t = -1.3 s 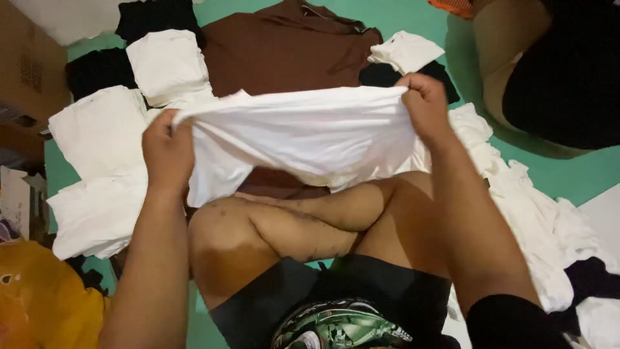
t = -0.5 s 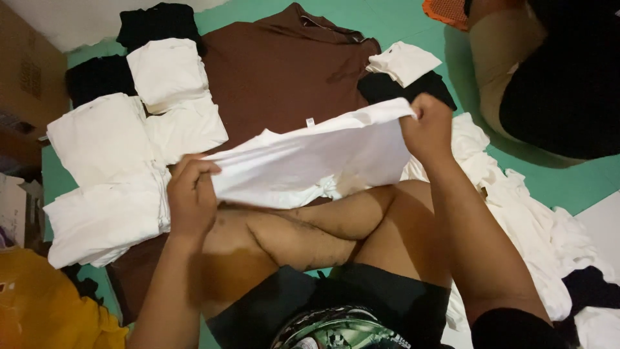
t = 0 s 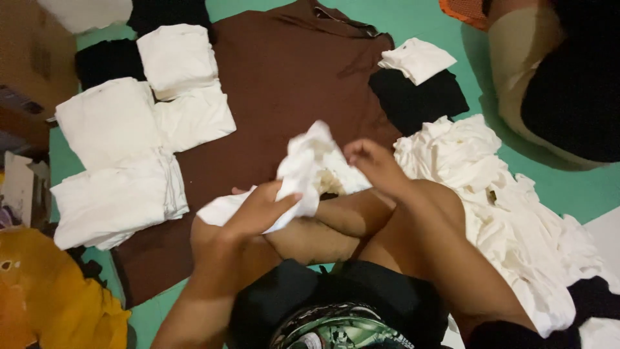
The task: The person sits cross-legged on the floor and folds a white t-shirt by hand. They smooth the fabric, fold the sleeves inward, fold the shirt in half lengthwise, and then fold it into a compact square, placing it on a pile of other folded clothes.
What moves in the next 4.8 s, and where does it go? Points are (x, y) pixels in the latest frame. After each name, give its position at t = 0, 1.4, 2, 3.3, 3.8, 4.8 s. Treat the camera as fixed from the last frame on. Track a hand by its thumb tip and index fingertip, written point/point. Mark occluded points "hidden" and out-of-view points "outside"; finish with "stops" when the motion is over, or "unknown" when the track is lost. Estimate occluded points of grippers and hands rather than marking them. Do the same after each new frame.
white t-shirt with a small black and yellow label: (302, 176) (299, 189) (253, 148) (283, 147) (274, 148) (282, 101)
left hand: (300, 193)/(294, 200) (270, 162)/(270, 173) (50, 110)/(67, 109) (121, 105)/(123, 120) (99, 77)/(111, 90) (159, 60)/(159, 64)
right hand: (352, 158)/(347, 152) (312, 182)/(308, 176) (418, 134)/(407, 112) (428, 104)/(424, 106) (401, 136)/(398, 116) (407, 68)/(410, 68)

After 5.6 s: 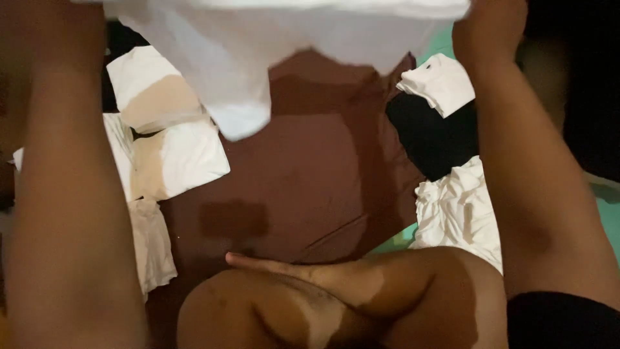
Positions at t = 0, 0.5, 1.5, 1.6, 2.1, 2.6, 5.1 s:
white t-shirt with a small black and yellow label: (281, 29) (306, 133) (306, 155) (303, 156) (304, 155) (307, 159) (300, 161)
left hand: (67, 11)/(77, 21) (219, 201)/(211, 189) (219, 248)/(211, 248) (208, 240)/(201, 237) (210, 256)/(199, 255) (202, 248)/(190, 252) unknown
right hand: (456, 34)/(443, 18) (408, 167)/(401, 163) (410, 219)/(415, 208) (405, 214)/(420, 217) (399, 237)/(403, 217) (411, 229)/(410, 222) (412, 63)/(411, 61)

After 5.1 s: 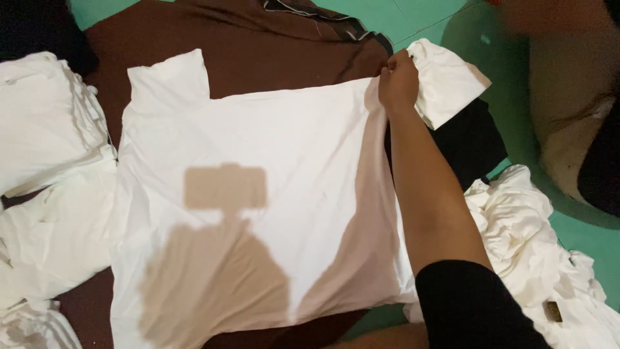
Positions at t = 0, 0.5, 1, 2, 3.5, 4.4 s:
white t-shirt with a small black and yellow label: (257, 208) (260, 204) (260, 195) (259, 250) (258, 225) (255, 232)
right hand: (389, 68)/(389, 66) (395, 193)/(397, 185) (420, 258)/(427, 259) (428, 261)/(438, 267) (411, 268)/(413, 270) (394, 276)/(404, 271)

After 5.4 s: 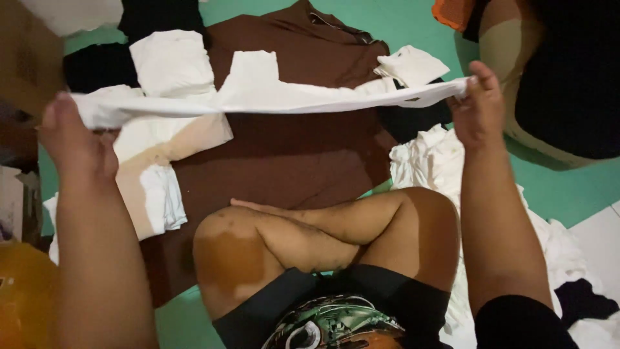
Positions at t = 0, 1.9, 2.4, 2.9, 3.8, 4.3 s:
white t-shirt with a small black and yellow label: (266, 95) (293, 124) (290, 125) (305, 149) stops
right hand: (468, 80)/(474, 68) (572, 39)/(568, 40) (578, 41)/(579, 53) (588, 10)/(579, 22) (606, 10)/(594, 31) (606, 25)/(598, 40)

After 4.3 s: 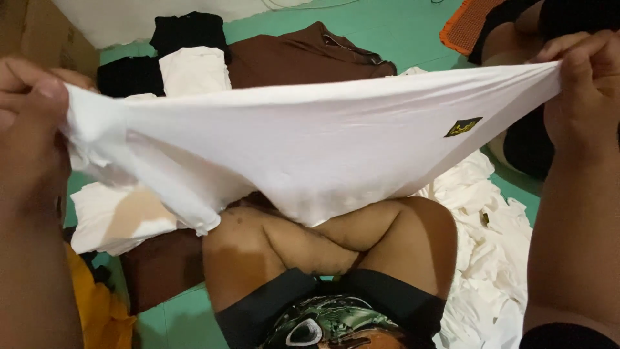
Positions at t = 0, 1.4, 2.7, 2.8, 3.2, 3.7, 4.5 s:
white t-shirt with a small black and yellow label: (305, 143) (292, 139) (292, 134) (292, 134) (281, 151) (295, 145) (298, 115)
left hand: (61, 87)/(55, 95) (66, 86)/(52, 116) (107, 99)/(79, 81) (107, 99)/(82, 82) (118, 98)/(92, 88) (142, 131)/(135, 115) (163, 68)/(141, 61)
right hand: (570, 46)/(566, 58) (554, 60)/(548, 64) (528, 45)/(524, 50) (523, 45)/(523, 52) (462, 123)/(458, 106) (482, 89)/(477, 85) (433, 49)/(435, 50)

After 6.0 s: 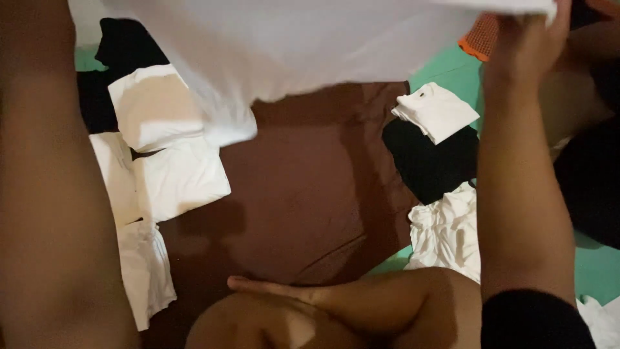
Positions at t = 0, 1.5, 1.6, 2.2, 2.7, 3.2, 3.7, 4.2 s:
white t-shirt with a small black and yellow label: (300, 39) (296, 182) (299, 184) (300, 183) (300, 185) (299, 189) (299, 191) (294, 187)
left hand: (56, 7)/(63, 8) (201, 306)/(203, 307) (200, 313)/(203, 314) (220, 312)/(224, 301) (220, 299)/(220, 294) (214, 240)/(210, 243) (209, 193)/(205, 195) (194, 193)/(183, 192)
right hand: (519, 8)/outside (423, 240)/(414, 239) (427, 238)/(419, 238) (417, 246)/(419, 238) (418, 244)/(423, 232) (418, 259)/(416, 249) (419, 265)/(420, 254) (415, 258)/(421, 254)

